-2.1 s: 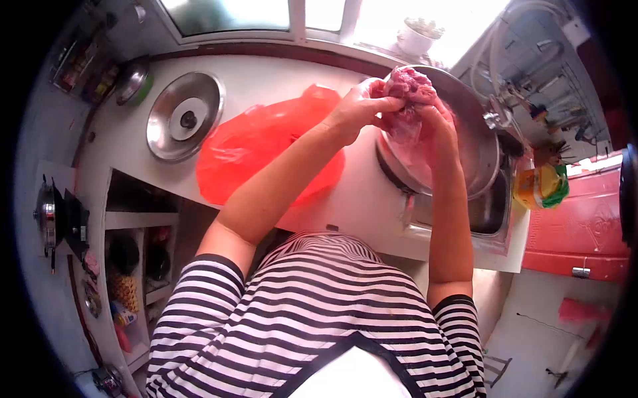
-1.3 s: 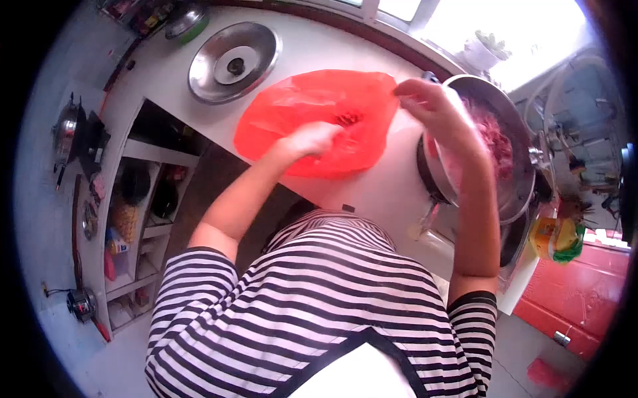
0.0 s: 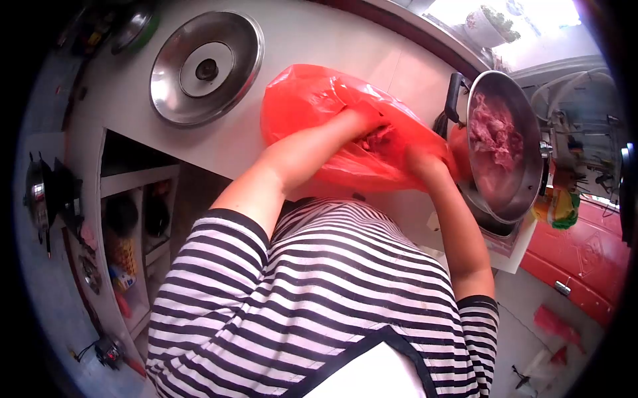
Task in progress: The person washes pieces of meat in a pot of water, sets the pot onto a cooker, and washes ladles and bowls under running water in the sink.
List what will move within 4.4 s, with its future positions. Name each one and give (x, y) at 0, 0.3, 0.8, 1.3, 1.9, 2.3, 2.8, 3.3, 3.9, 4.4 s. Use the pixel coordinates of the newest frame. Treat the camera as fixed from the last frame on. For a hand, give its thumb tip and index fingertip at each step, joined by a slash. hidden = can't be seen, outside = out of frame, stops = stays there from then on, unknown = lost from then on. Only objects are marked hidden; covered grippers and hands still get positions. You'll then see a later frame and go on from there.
red plastic bag: (349, 127) (358, 134) (369, 142) (390, 150) (390, 150) (390, 150) (390, 150) (390, 150) (380, 150) (350, 130)
chunk of raw meat: hidden (364, 136) (344, 131) (370, 153) (399, 166) (431, 138) (507, 154) hidden hidden hidden
chunk of raw meat: hidden hidden hidden hidden hidden (462, 118) (534, 186) (536, 170) (524, 166) hidden
left hand: (390, 120)/(391, 123) (374, 132)/(379, 127) (357, 120)/(357, 116) (380, 137)/(379, 129) (403, 149)/(405, 140) (437, 110)/(444, 100) (505, 170)/(502, 139) (523, 186)/(523, 167) (488, 161)/(477, 148) (363, 210)/(363, 205)
right hand: (405, 148)/(405, 146) (393, 137)/(392, 130) (381, 142)/(380, 120) (384, 122)/(383, 119) (367, 109)/(363, 102) (458, 135)/(452, 103) (543, 179)/(542, 170) (539, 164)/(544, 159) (522, 165)/(533, 154) (373, 154)/(374, 143)

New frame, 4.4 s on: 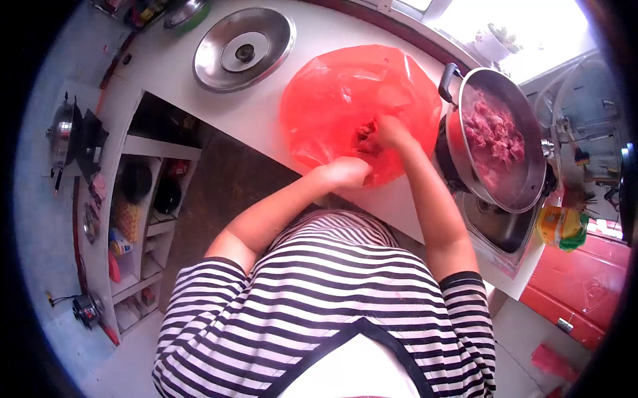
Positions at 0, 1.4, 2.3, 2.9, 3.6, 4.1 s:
chunk of raw meat: (368, 136) (490, 116) (535, 161) (493, 157) (489, 149) hidden
left hand: (360, 179)/(360, 177) (485, 135)/(475, 104) (539, 166)/(539, 142) (484, 150)/(485, 141) (476, 159)/(477, 142) (488, 143)/(481, 113)
right hand: (375, 134)/(378, 126) (502, 125)/(511, 109) (535, 154)/(543, 153) (512, 162)/(518, 145) (502, 154)/(498, 138) (496, 180)/(493, 165)

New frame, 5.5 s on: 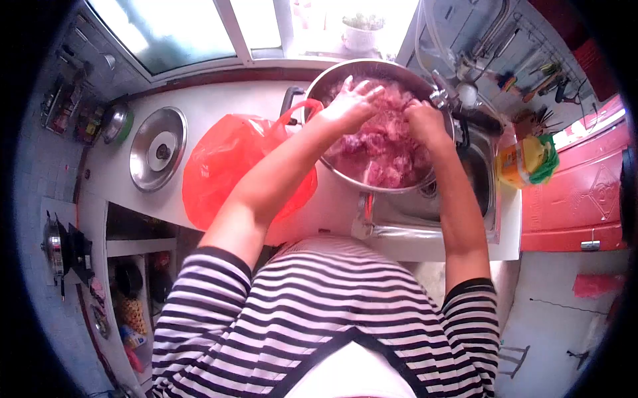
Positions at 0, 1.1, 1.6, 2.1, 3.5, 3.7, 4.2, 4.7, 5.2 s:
red plastic bag: (244, 167) (248, 168) (214, 108) (267, 74) stops
large two-handled electric pot: (379, 125) (379, 125) (379, 125) (376, 129) (363, 120) (321, 128) (131, 272) (95, 328) (88, 331)
left hand: (373, 105)/(379, 97) (284, 213)/(288, 210) (257, 105)/(255, 108) (285, 96)/(296, 100) (260, 121)/(269, 122) (201, 153)/(209, 158) (102, 320)/(104, 323) (99, 369)/(101, 370) (93, 363)/(94, 364)
right hand: (403, 108)/(405, 105) (464, 145)/(464, 136) (481, 157)/(479, 154) (468, 122)/(458, 130) (449, 81)/(438, 90) (415, 52)/(404, 65) (137, 177)/(143, 187) (71, 271)/(76, 276) (70, 288)/(74, 291)

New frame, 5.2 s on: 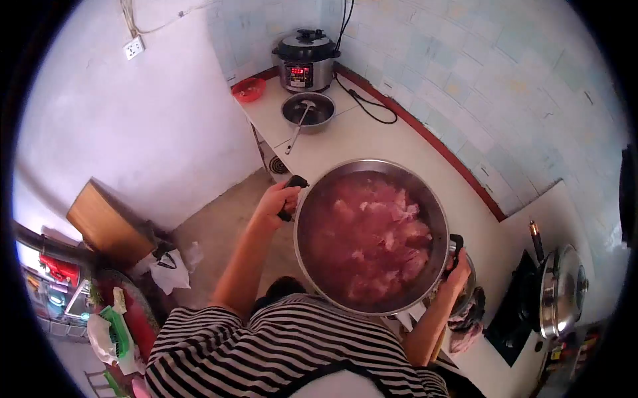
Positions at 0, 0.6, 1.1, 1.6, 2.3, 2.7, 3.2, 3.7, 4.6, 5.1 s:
large two-handled electric pot: (372, 237) (412, 196) (429, 192) (436, 200) (437, 198) (433, 189) (434, 188) (431, 184) (424, 182) (421, 181)
black power cord with plug: (371, 106) (371, 106) (371, 106) (371, 106) (369, 96) (352, 99) (320, 148) (313, 157) (311, 159) (309, 151)
left hand: (298, 187)/(295, 189) (373, 131)/(373, 132) (427, 120)/(422, 120) (375, 90)/(376, 93) (365, 67)/(365, 65) (377, 73)/(376, 66) (351, 162)/(354, 164) (360, 169)/(364, 168) (369, 174)/(368, 172) (369, 174)/(373, 174)
right hand: (465, 250)/(454, 256) (481, 225)/(472, 231) (455, 245)/(462, 257) (445, 214)/(458, 227) (446, 222)/(459, 238) (443, 228)/(437, 229) (446, 223)/(442, 225) (444, 223)/(439, 224) (472, 187)/(464, 191) (469, 185)/(465, 193)

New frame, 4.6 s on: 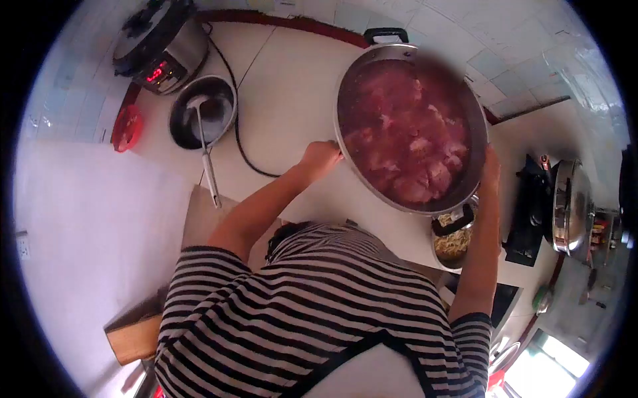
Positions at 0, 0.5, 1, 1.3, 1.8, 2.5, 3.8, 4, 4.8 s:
large two-handled electric pot: (411, 128) (409, 129) (409, 117) (405, 107) (397, 99) (412, 109) (428, 129) (427, 128) (391, 105)
black power cord with plug: (249, 162) (239, 149) (235, 98) stops
metal ladle with wooden handle: hidden hidden (466, 251) (466, 251) (466, 251) (466, 251) (465, 250) (471, 256) (467, 194)
left hand: (340, 156)/(336, 152) (337, 152)/(342, 148) (347, 115)/(351, 103) (357, 85)/(361, 74) (327, 90)/(325, 76) (350, 184)/(354, 185) (347, 180)/(349, 185) (345, 179)/(347, 185) (339, 187)/(336, 195)
right hand: (491, 145)/(477, 144) (488, 145)/(480, 148) (475, 169)/(462, 169) (456, 175)/(444, 173) (433, 191)/(430, 180) (409, 163)/(427, 148) (466, 276)/(476, 269) (465, 284)/(474, 273) (483, 268)/(491, 244)

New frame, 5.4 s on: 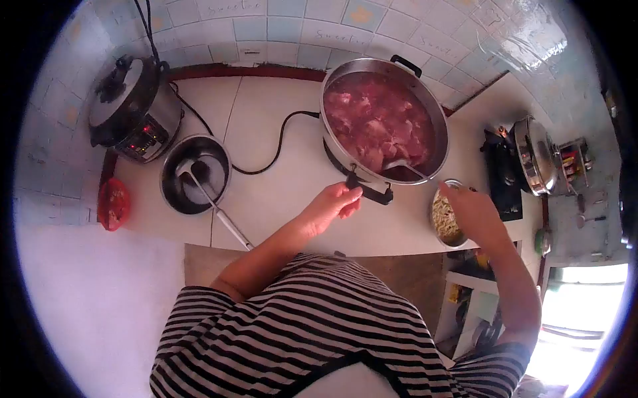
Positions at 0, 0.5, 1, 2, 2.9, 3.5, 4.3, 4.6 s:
large two-handled electric pot: (384, 122) (390, 124) (398, 127) (406, 133) (405, 133) (402, 131) stops
metal ladle with wooden handle: (423, 177) (413, 159) (436, 114) (437, 146) (406, 115) (448, 139) (422, 122) (412, 149)
right hand: (461, 204)/(446, 185) (446, 187)/(431, 165) (473, 142)/(460, 123) (461, 161)/(452, 152) (438, 143)/(425, 122) (486, 166)/(470, 145) (452, 157)/(441, 135) (439, 180)/(427, 154)

